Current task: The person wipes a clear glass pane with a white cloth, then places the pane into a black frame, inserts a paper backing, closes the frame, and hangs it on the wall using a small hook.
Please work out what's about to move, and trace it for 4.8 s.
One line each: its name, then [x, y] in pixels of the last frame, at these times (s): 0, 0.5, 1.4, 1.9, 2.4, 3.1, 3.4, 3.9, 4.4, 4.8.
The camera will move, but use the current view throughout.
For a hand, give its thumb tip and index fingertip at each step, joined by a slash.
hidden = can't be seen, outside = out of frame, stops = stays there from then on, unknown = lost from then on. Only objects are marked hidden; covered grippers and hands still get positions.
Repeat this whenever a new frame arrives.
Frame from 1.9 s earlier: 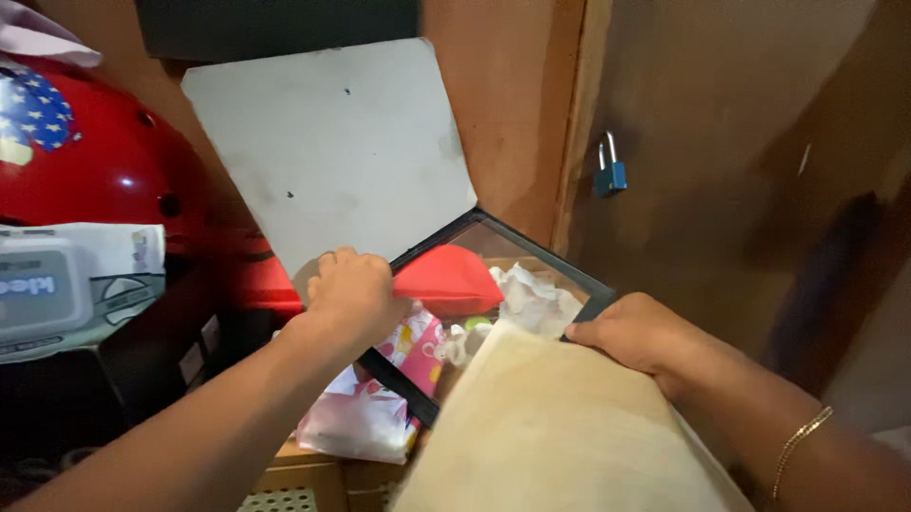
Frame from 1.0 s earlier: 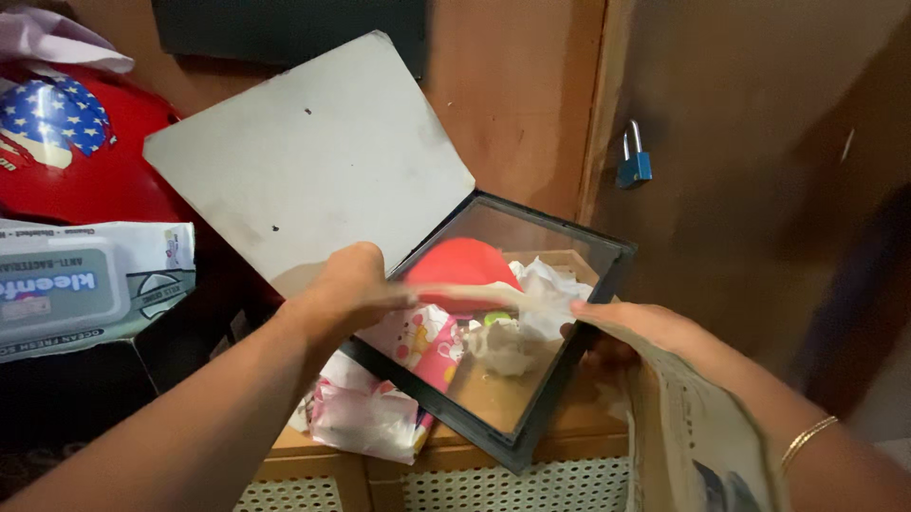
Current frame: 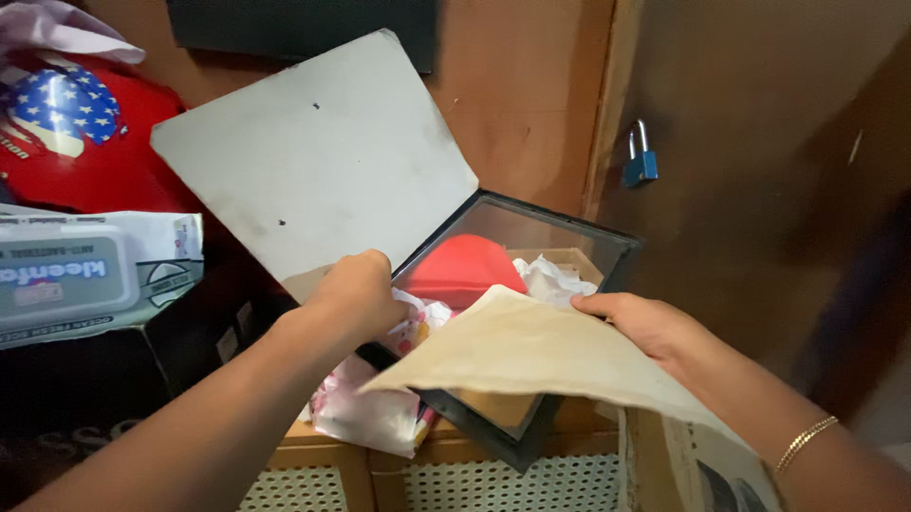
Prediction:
black picture frame with glass and hinged backing: [463, 277] [466, 275] [457, 276] [456, 277] [450, 284] [454, 283] [459, 286] [482, 296] [451, 285] [454, 284]
yellowed paper sheet: [555, 356] [564, 365] [558, 355] [541, 355] [680, 410] [722, 400] [727, 394] [730, 398] stops
left hand: [407, 315]/[378, 293] [361, 316]/[392, 302] [352, 325]/[340, 327] [348, 311]/[338, 316] [344, 303]/[325, 296] [324, 283]/[319, 269] [318, 278]/[314, 274] [319, 280]/[317, 277] [303, 264]/[309, 283] [308, 272]/[359, 292]
right hand: [575, 301]/[560, 325] [577, 298]/[565, 317] [574, 301]/[562, 324] [567, 297]/[553, 315] [579, 309]/[572, 344] [609, 320]/[597, 359] [608, 316]/[591, 354] [611, 313]/[594, 352] [608, 317]/[588, 367] [599, 316]/[582, 370]

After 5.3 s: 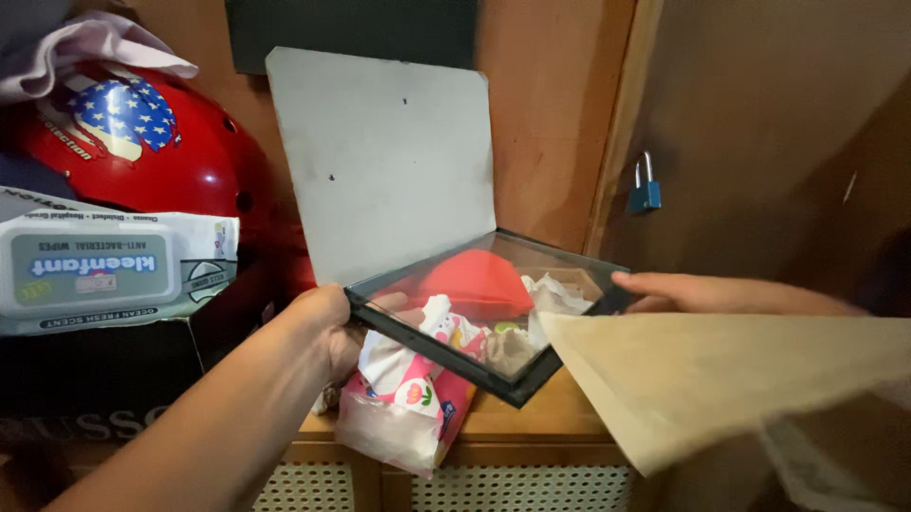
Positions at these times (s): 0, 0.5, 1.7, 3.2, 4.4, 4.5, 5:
black picture frame with glass and hinged backing: [470, 292] [464, 286] [470, 284] [477, 287] [568, 335] [562, 330] [557, 332]
yellowed paper sheet: [712, 377] [666, 249] [525, 311] [509, 314] hidden hidden hidden
left hand: [352, 294]/[392, 297] [341, 285]/[388, 294] [351, 278]/[403, 287] [365, 294]/[384, 283] [475, 362]/[460, 335] [487, 369]/[461, 339] [506, 378]/[464, 335]
right hand: [638, 308]/[621, 349] [693, 225]/[663, 236] [495, 301]/[519, 281] [600, 311]/[588, 309] [626, 293]/[645, 296] [613, 291]/[635, 285] [608, 275]/[627, 275]

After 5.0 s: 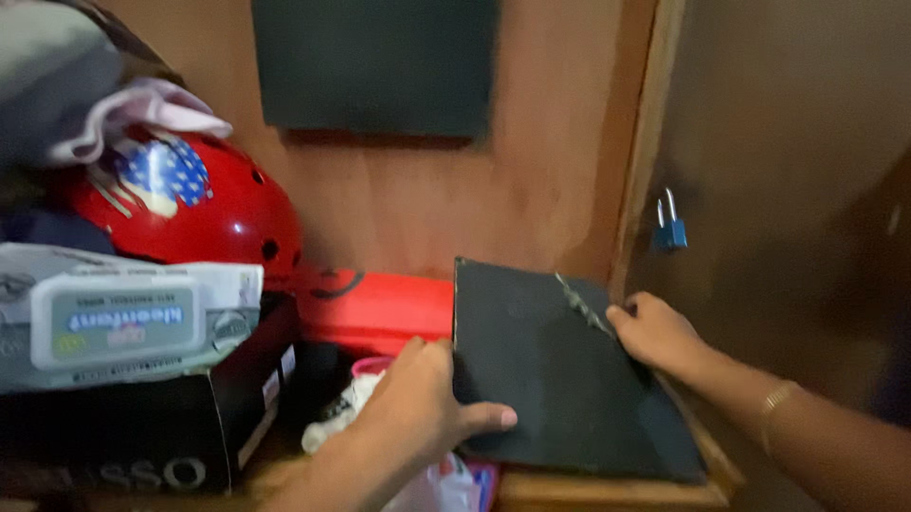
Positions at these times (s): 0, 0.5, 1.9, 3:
black picture frame with glass and hinged backing: [562, 373] [523, 325] hidden hidden
black picture frame with green hanging loop: [374, 64] [374, 64] outside outside
left hand: [512, 423]/[469, 378] [397, 199]/[351, 170] outside outside
right hand: [612, 310]/[631, 309] [511, 153]/[535, 126] outside outside

